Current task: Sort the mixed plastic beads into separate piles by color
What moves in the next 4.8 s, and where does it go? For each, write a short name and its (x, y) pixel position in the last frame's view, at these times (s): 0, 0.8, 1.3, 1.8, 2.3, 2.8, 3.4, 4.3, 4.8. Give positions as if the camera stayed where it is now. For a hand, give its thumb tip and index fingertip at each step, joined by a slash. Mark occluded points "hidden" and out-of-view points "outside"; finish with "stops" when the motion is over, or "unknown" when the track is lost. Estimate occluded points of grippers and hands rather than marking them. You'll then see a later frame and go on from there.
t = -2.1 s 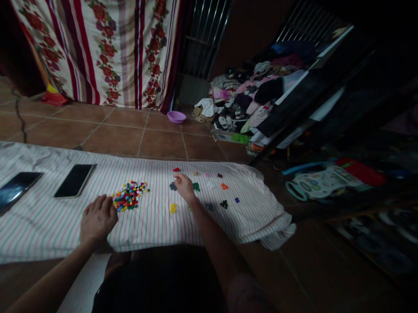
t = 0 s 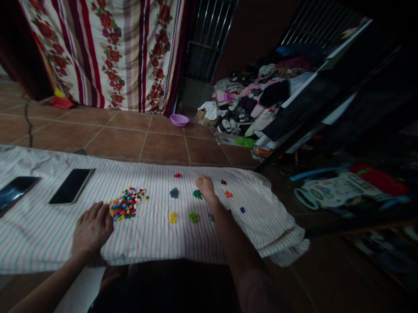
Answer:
brown bead: (198, 180) (211, 180) (210, 179) (212, 179) (223, 181) (225, 181) hidden hidden hidden
green bead: (148, 197) (148, 197) (148, 197) (148, 197) (148, 197) (148, 197) (148, 197) (147, 195) (157, 192)
right hand: (198, 182)/(198, 181) (210, 183)/(211, 180) (209, 182)/(208, 180) (216, 183)/(212, 178) (223, 184)/(219, 181) (226, 184)/(221, 181) (212, 179)/(207, 176) (151, 198)/(145, 197) (159, 197)/(154, 195)

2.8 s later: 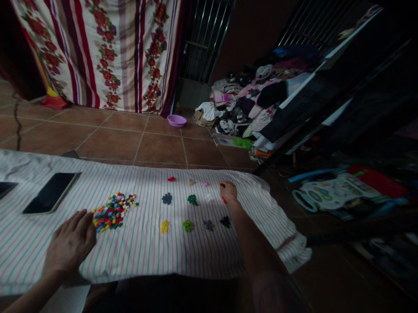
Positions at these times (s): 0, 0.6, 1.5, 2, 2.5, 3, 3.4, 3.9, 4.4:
green bead: (137, 204) (137, 204) (137, 201) (148, 198) (175, 197) (195, 199) (195, 200) (196, 199) hidden
right hand: (223, 187)/(218, 184) (207, 183)/(202, 179) (141, 204)/(135, 202) (151, 202)/(145, 200) (178, 201)/(173, 197) (196, 202)/(192, 198) (198, 203)/(193, 197) (198, 203)/(193, 197) (161, 203)/(155, 201)

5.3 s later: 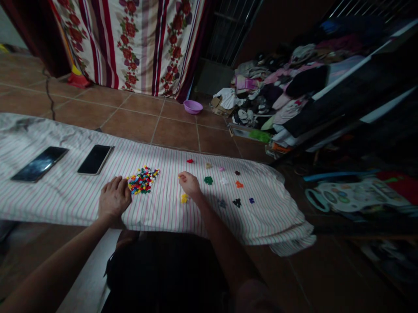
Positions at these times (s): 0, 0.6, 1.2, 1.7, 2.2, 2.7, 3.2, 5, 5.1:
yellow bead: (179, 176) (185, 191) (183, 193) (184, 191) hidden hidden hidden hidden hidden
pink bead: hidden hidden hidden hidden hidden hidden (146, 169) (222, 171) (223, 171)
right hand: (180, 180)/(177, 178) (189, 194)/(182, 192) (189, 197)/(181, 193) (190, 196)/(182, 190) (170, 181)/(164, 179) (149, 170)/(146, 171) (148, 170)/(147, 171) (224, 173)/(222, 170) (224, 173)/(221, 170)

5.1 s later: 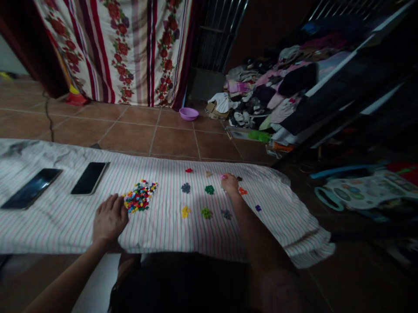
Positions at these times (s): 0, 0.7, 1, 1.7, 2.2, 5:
right hand: (225, 180)/(221, 176) (221, 175)/(219, 171) (183, 178)/(178, 177) (150, 191)/(145, 193) (151, 192)/(146, 191) unknown

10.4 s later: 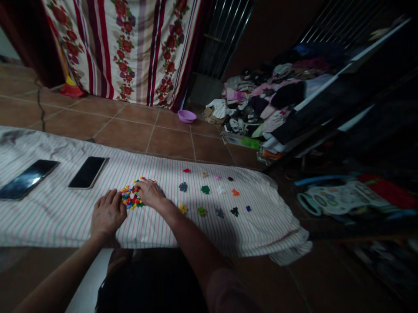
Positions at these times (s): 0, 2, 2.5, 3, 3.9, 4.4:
brown bead: (136, 185) (226, 181) (231, 180) hidden hidden hidden
right hand: (140, 190)/(134, 189) (227, 185)/(224, 183) (234, 183)/(231, 182) unknown

